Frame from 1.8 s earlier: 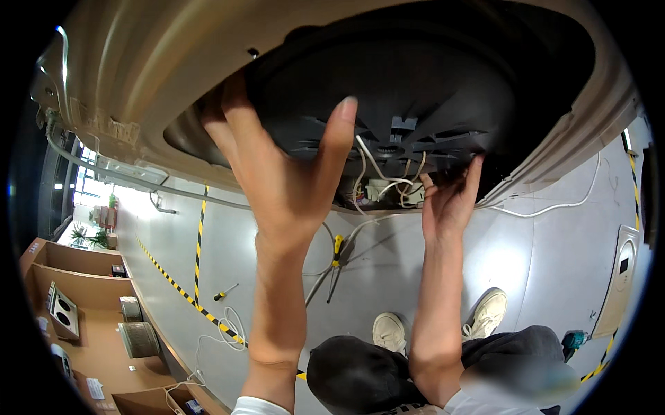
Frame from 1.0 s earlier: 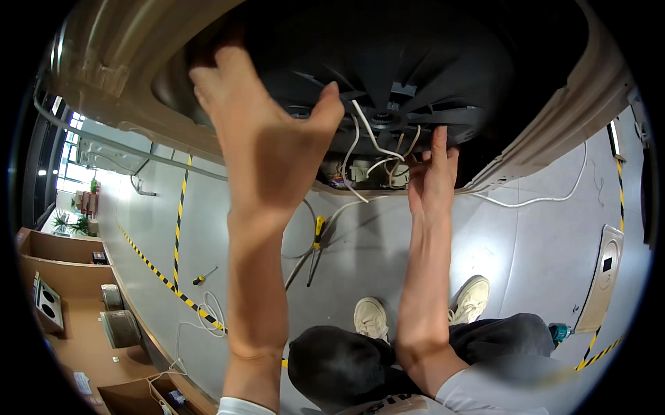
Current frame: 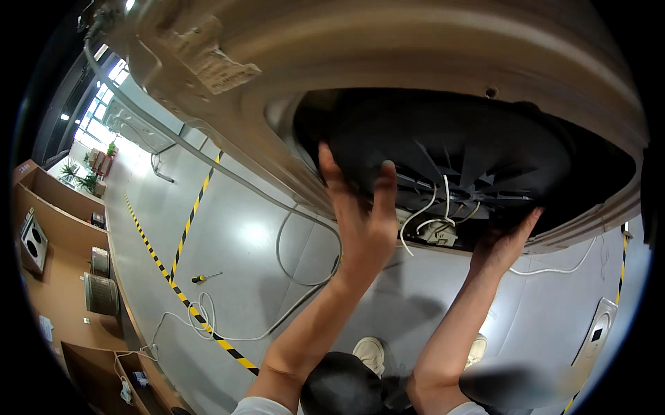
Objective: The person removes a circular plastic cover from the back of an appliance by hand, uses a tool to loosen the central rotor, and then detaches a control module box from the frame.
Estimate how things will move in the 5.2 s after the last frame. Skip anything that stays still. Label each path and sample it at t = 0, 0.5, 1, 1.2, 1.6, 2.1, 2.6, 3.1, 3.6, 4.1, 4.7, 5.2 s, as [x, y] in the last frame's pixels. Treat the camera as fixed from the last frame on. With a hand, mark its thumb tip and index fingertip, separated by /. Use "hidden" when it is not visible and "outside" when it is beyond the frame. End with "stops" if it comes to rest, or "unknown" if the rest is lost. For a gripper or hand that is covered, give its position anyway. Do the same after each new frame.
dark gray circular rotor cover with white pull cords: [447, 166] [451, 162] [444, 164] [442, 166] [439, 164] [445, 155] [446, 148] [449, 156] [449, 159] [450, 157] stops
left hand: [387, 168]/[330, 139] [363, 157]/[321, 137] [353, 153]/[314, 123] [357, 153]/[315, 122] [377, 157]/[327, 104] [355, 136]/[319, 127] [346, 136]/[321, 120] [356, 149]/[311, 121] [379, 162]/[308, 125] [386, 167]/[311, 118] [369, 142]/[294, 111] [393, 149]/[308, 104]
right hand: [543, 210]/[526, 189] [536, 201]/[516, 197] [522, 207]/[510, 203] [516, 212]/[507, 201] [505, 217]/[495, 204] [528, 204]/[515, 193] [530, 189]/[509, 207] [523, 198]/[515, 207] [503, 210]/[522, 205] [509, 211]/[521, 205] [518, 210]/[512, 207] [519, 206]/[510, 201]

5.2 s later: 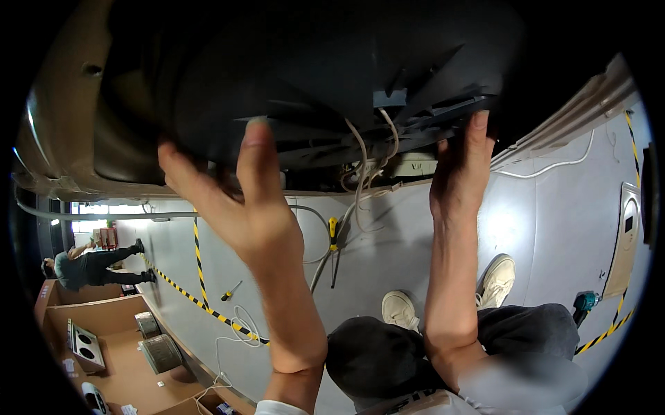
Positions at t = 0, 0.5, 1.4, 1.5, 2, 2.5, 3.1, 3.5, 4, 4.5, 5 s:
dark gray circular rotor cover with white pull cords: [348, 85] [340, 86] [335, 84] [342, 85] [346, 87] [341, 87] [342, 110] [337, 125] [354, 90] [373, 89] [362, 86]
left hand: [247, 128]/[171, 128] [269, 128]/[169, 133] [304, 109]/[181, 107] [300, 116]/[176, 114] [296, 119]/[173, 124] [284, 119]/[173, 118] [259, 132]/[185, 119] [240, 143]/[185, 137] [314, 170]/[318, 165] [403, 150]/[382, 147] [386, 138]/[394, 159]
right hand: [480, 111]/[471, 106] [473, 110]/[474, 102] [438, 97]/[476, 94] [443, 95]/[477, 90] [447, 103]/[478, 99] [494, 114]/[474, 101] [490, 110]/[466, 105] [479, 129]/[458, 114] [355, 163]/[400, 136] [434, 146]/[412, 176] [421, 145]/[440, 203]

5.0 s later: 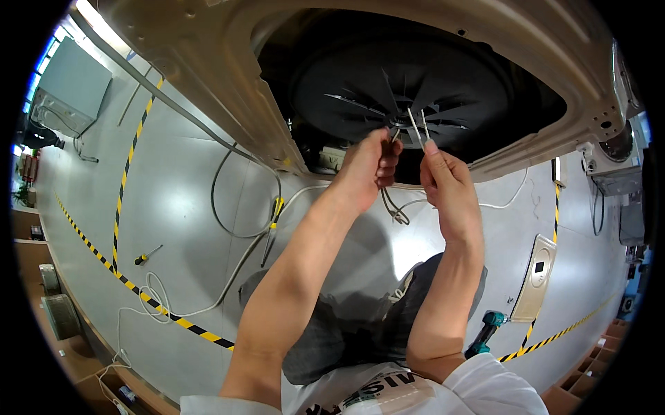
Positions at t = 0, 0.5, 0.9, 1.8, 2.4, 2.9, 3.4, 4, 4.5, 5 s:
dark gray circular rotor cover with white pull cords: [398, 93] [402, 97] [402, 99] [399, 101] [402, 103] [404, 103] [405, 107] [405, 106] [402, 116] [385, 155]
left hand: [388, 134]/[392, 149] [397, 127]/[399, 150] [399, 134]/[404, 155] [396, 137]/[400, 161] [396, 134]/[396, 158] [399, 137]/[402, 161] [402, 144]/[400, 169] [393, 138]/[393, 162] [397, 152]/[389, 178] [344, 190]/[346, 214]
right hand: [430, 142]/[429, 181] [429, 135]/[432, 181] [431, 147]/[429, 189] [426, 131]/[423, 173] [430, 133]/[426, 177] [426, 143]/[422, 184] [436, 144]/[438, 189] [423, 159]/[417, 196] [419, 186]/[412, 222] [373, 229]/[373, 258]

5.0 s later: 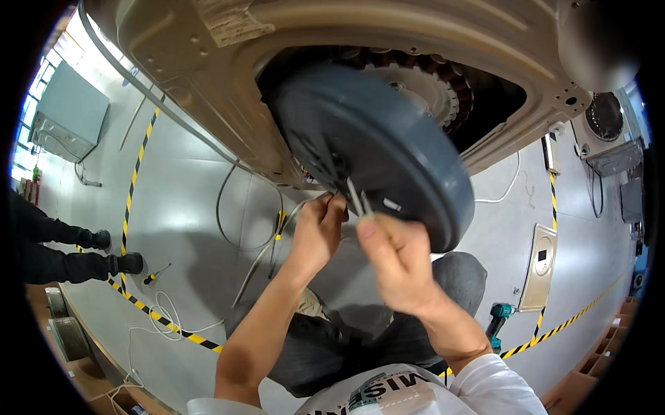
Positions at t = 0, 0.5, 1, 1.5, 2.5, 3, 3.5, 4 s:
dark gray circular rotor cover with white pull cords: [369, 161] [401, 226] [361, 254] [315, 236] [309, 319] [232, 350] outside outside
left hand: [337, 196]/[341, 218] [364, 254]/[366, 263] [343, 283]/[330, 292] [318, 261]/[310, 268] [316, 328]/[323, 329] [238, 356]/[243, 347] outside outside
right hand: [360, 223]/[365, 250] [379, 288]/[384, 305] [370, 263]/[377, 287] [316, 258]/[325, 268] [326, 358]/[328, 350] [290, 332]/[292, 322] [300, 357]/[300, 345] [298, 356]/[299, 344]

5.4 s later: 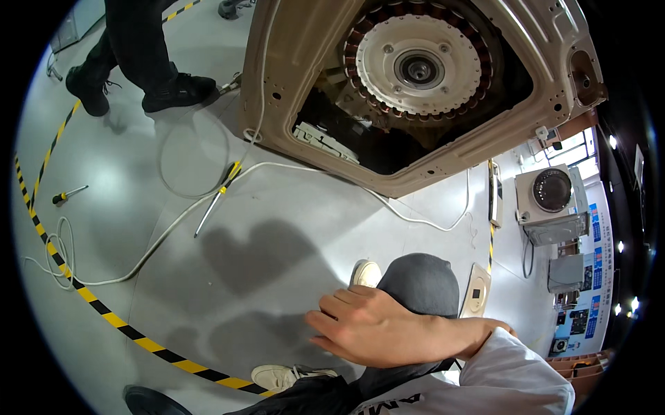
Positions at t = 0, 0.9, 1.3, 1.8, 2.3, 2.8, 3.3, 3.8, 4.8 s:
left hand: [129, 402]/[130, 404] [390, 116]/[378, 95] [405, 89]/[388, 81] [384, 118]/[375, 113] [338, 112]/[324, 98] [336, 111]/[323, 102] [320, 68]/[309, 62] [312, 65]/[305, 60] [314, 64]/[305, 61]
right hand: [322, 337]/[324, 321] [401, 347]/[397, 333] [402, 349]/[391, 342] [432, 335]/[417, 321] [397, 325]/[396, 315] [390, 327]/[380, 309] [419, 323]/[410, 307] [412, 326]/[408, 311] [420, 320]/[418, 305]

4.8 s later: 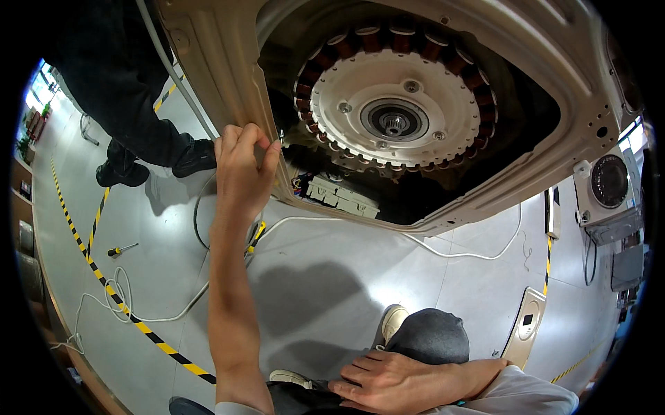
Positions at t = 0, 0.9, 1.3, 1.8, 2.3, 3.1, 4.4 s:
left hand: [274, 145]/[263, 147] [275, 145]/[263, 146] [244, 289]/[252, 259] unknown
right hand: [353, 414]/[355, 402] [345, 397]/[336, 382] [340, 407]/[345, 393] [335, 409]/[334, 392] [338, 404]/[337, 391] [334, 397]/[325, 380] [333, 403]/[328, 384]

